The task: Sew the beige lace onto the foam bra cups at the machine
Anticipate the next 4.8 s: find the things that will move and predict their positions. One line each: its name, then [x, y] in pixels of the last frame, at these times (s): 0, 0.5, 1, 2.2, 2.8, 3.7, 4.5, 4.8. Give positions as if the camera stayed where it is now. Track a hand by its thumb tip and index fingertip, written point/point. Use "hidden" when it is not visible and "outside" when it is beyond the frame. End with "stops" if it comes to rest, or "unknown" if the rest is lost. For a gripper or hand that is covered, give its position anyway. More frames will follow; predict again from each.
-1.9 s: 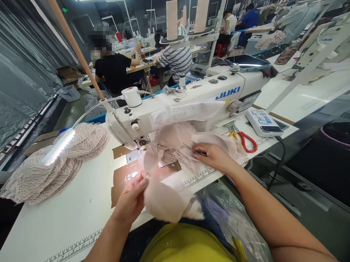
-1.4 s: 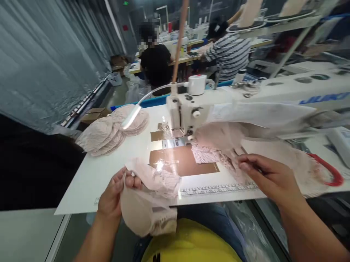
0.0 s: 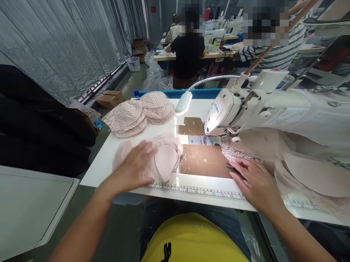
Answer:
black metal thread snips: [235, 170] [249, 172] stops
foam bra cup with beige lace: [165, 159] [201, 193] [232, 201] [202, 189] [208, 193] [210, 175] [204, 187] [202, 186]
left hand: [153, 172]/[155, 149] [204, 196]/[200, 185] [183, 190]/[185, 189] [193, 176]/[194, 178] [182, 165]/[186, 179] [215, 192]/[210, 173] [200, 189]/[202, 174] [197, 183]/[198, 175]
right hand: [231, 173]/[227, 163] [201, 185]/[202, 188] [260, 198]/[266, 207] [211, 204]/[208, 168] [230, 190]/[227, 200] [217, 177]/[216, 182] [206, 179]/[206, 187] [202, 178]/[210, 187]

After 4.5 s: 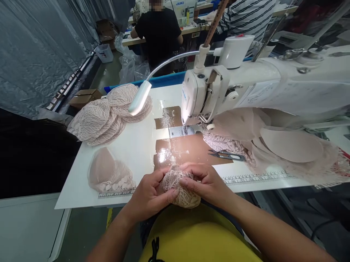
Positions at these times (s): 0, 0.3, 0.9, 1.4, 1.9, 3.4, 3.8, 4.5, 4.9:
foam bra cup with beige lace: [181, 188] [180, 187] [181, 188] [187, 189] [180, 176] [171, 137] [170, 135] [151, 145] [144, 156]
foam bra cup with beige lace: [109, 172] [109, 172] [109, 172] [109, 172] [109, 172] [109, 172] [109, 172] [109, 172] [102, 180]
left hand: [177, 191]/[180, 172] [174, 186]/[176, 175] [175, 174]/[175, 178] [185, 186]/[178, 178] [167, 156]/[163, 163] [185, 138]/[189, 135] [183, 135]/[186, 133] [165, 148]/[166, 138] [83, 176]/[86, 177]
right hand: [181, 180]/[184, 187] [179, 178]/[189, 185] [184, 172]/[183, 169] [186, 174]/[191, 179] [196, 160]/[195, 162] [196, 141]/[189, 138] [198, 142]/[189, 140] [195, 142]/[188, 140] [193, 145]/[186, 140]

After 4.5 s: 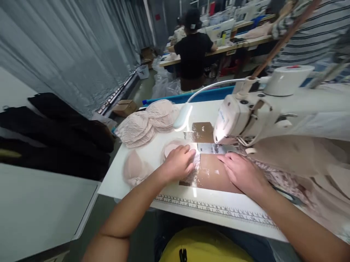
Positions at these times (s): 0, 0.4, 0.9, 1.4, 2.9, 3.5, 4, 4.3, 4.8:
foam bra cup with beige lace: [179, 156] [173, 166] [173, 166] [143, 169] stops
foam bra cup with beige lace: [136, 170] [132, 180] [199, 206] outside [208, 210] [212, 205] [204, 222] [205, 216] [207, 216]
left hand: [193, 162]/[195, 152] [121, 172]/[122, 174] [186, 197]/[189, 185] [160, 186]/[157, 167] [189, 213]/[192, 210] [206, 230]/[205, 229] [203, 220]/[204, 205] [207, 218]/[205, 210] [206, 202]/[206, 205]
right hand: [227, 162]/[218, 158] [224, 165]/[216, 158] [205, 215]/[194, 200] [275, 222]/[273, 216] [225, 198]/[225, 193] [232, 192]/[235, 199] [209, 215]/[208, 217] [212, 203]/[217, 212] [211, 196]/[214, 200]

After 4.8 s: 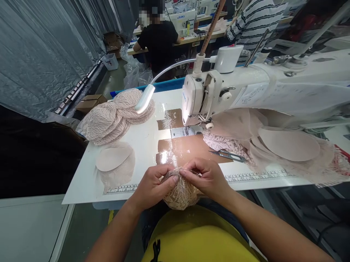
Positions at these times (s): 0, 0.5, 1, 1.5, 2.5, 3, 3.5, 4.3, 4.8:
foam bra cup with beige lace: [180, 189] [183, 186] [142, 153] [173, 144] [170, 136] [169, 134] [169, 135] [180, 163] [183, 162]
left hand: [177, 177]/[179, 180] [178, 177]/[178, 181] [134, 140]/[133, 142] [192, 148]/[191, 152] [185, 137]/[189, 135] [180, 136]/[185, 130] [180, 136]/[181, 129] [181, 153]/[185, 145] [187, 150]/[190, 139]
right hand: [182, 171]/[185, 174] [184, 172]/[186, 174] [208, 147]/[204, 147] [199, 142]/[194, 146] [197, 142]/[188, 140] [199, 142]/[188, 141] [196, 141]/[189, 143] [197, 142]/[189, 142] [201, 141]/[191, 141]

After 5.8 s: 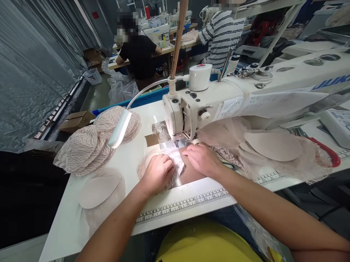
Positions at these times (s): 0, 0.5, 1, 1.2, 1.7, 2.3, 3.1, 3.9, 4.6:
foam bra cup with beige lace: [161, 166] [161, 167] [160, 166] [160, 166] [160, 166] [159, 167] [160, 167] [156, 151] [155, 147]
left hand: [173, 168]/[174, 171] [170, 167]/[171, 170] [175, 173]/[183, 170] [175, 173]/[183, 170] [175, 174]/[184, 170] [172, 170]/[179, 160] [170, 167]/[178, 155] [170, 156]/[178, 152] [168, 151]/[177, 146]
right hand: [189, 153]/[184, 156] [192, 171]/[184, 172] [198, 177]/[185, 175] [198, 176]/[185, 175] [193, 170]/[185, 169] [195, 171]/[186, 169] [193, 168]/[188, 170] [186, 156]/[180, 154] [186, 154]/[178, 152]

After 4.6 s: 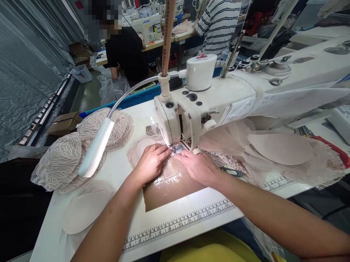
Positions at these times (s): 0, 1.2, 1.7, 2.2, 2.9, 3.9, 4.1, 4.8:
foam bra cup with beige lace: [149, 154] [160, 177] [160, 170] [159, 163] [155, 160] stops
left hand: [165, 158]/[174, 151] [172, 168]/[175, 160] [169, 165]/[175, 156] [168, 165]/[176, 157] [171, 166]/[174, 156] [174, 169]/[177, 161] [173, 170]/[176, 161] [173, 170]/[175, 167]
right hand: [185, 161]/[176, 158] [185, 161]/[178, 161] [185, 160]/[178, 158] [185, 161]/[177, 158] [185, 159]/[177, 156] [185, 162]/[177, 160] [186, 165]/[177, 164] [189, 167]/[179, 167]

